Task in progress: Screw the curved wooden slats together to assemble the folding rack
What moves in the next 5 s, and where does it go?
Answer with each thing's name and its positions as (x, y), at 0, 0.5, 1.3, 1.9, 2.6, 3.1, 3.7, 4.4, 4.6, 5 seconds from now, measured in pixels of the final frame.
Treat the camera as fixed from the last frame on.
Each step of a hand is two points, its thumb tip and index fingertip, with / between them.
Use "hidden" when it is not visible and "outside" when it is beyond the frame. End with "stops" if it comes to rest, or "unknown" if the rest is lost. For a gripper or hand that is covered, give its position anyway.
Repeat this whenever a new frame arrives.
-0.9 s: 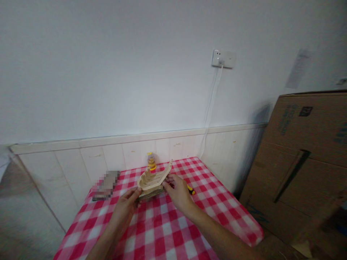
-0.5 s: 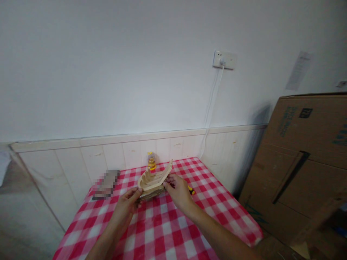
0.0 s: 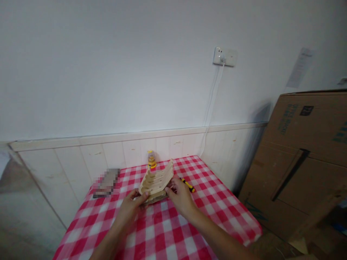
curved wooden slat rack: (157, 184) (163, 192) (163, 193) (164, 193) (164, 192) (164, 192) (161, 194) stops
yellow and black screwdriver: (188, 185) (185, 183) (191, 183) (197, 207) (188, 215) (190, 212) (163, 187) (159, 190) (159, 189) (156, 191)
left hand: (150, 190)/(145, 193) (153, 193)/(146, 192) (152, 197)/(150, 192) (153, 201)/(151, 194) (151, 205)/(151, 197) (151, 204)/(150, 195) (152, 200)/(151, 196) stops
right hand: (166, 188)/(163, 184) (188, 193)/(181, 186) (195, 182)/(194, 184) (193, 183)/(196, 193) (179, 194)/(181, 204) (182, 191)/(188, 201) (166, 185)/(162, 174) (164, 188)/(154, 178) (164, 188)/(156, 177) (163, 190)/(151, 181)

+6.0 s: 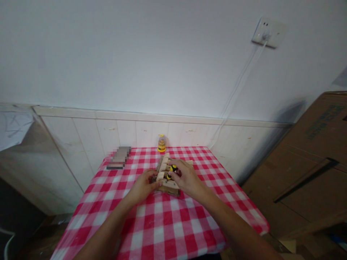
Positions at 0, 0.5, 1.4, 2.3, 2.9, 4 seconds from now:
curved wooden slat rack: (171, 178) (170, 177) (171, 177) (167, 168) stops
yellow and black screwdriver: (171, 172) (171, 171) (172, 171) (191, 189) (187, 187) (188, 187)
left hand: (163, 181)/(162, 177) (163, 181)/(161, 178) (162, 181)/(161, 177) (157, 167)/(158, 165) stops
right hand: (170, 171)/(165, 165) (175, 171)/(165, 161) (169, 172)/(169, 166) (182, 170)/(185, 176) (178, 168)/(180, 172) (178, 170)/(182, 174)

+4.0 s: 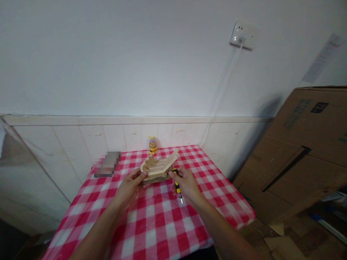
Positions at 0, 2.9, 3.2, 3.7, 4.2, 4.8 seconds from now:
curved wooden slat rack: (157, 169) (167, 172) (166, 172) (165, 169) (156, 172) (159, 170)
yellow and black screwdriver: (178, 186) hidden (194, 183) stops
left hand: (149, 170)/(149, 167) (153, 170)/(157, 169) (152, 174)/(156, 170) (153, 181)/(156, 167) (151, 177)/(155, 171) (156, 185)/(160, 182)
right hand: (168, 170)/(172, 174) (181, 171)/(175, 175) (179, 173)/(174, 176) (174, 179)/(173, 175) (165, 180)/(166, 169) (162, 173)/(163, 160)

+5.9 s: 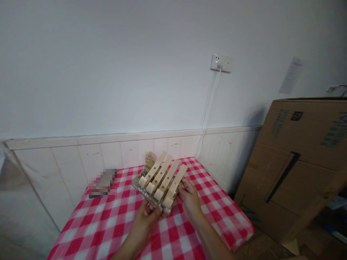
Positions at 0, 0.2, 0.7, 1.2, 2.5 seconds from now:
curved wooden slat rack: (161, 182) (162, 182) (165, 186) (164, 188) (160, 187)
left hand: (162, 204)/(159, 191) (154, 203)/(152, 190) (149, 195)/(148, 187) (149, 196)/(149, 186) (163, 212)/(161, 191)

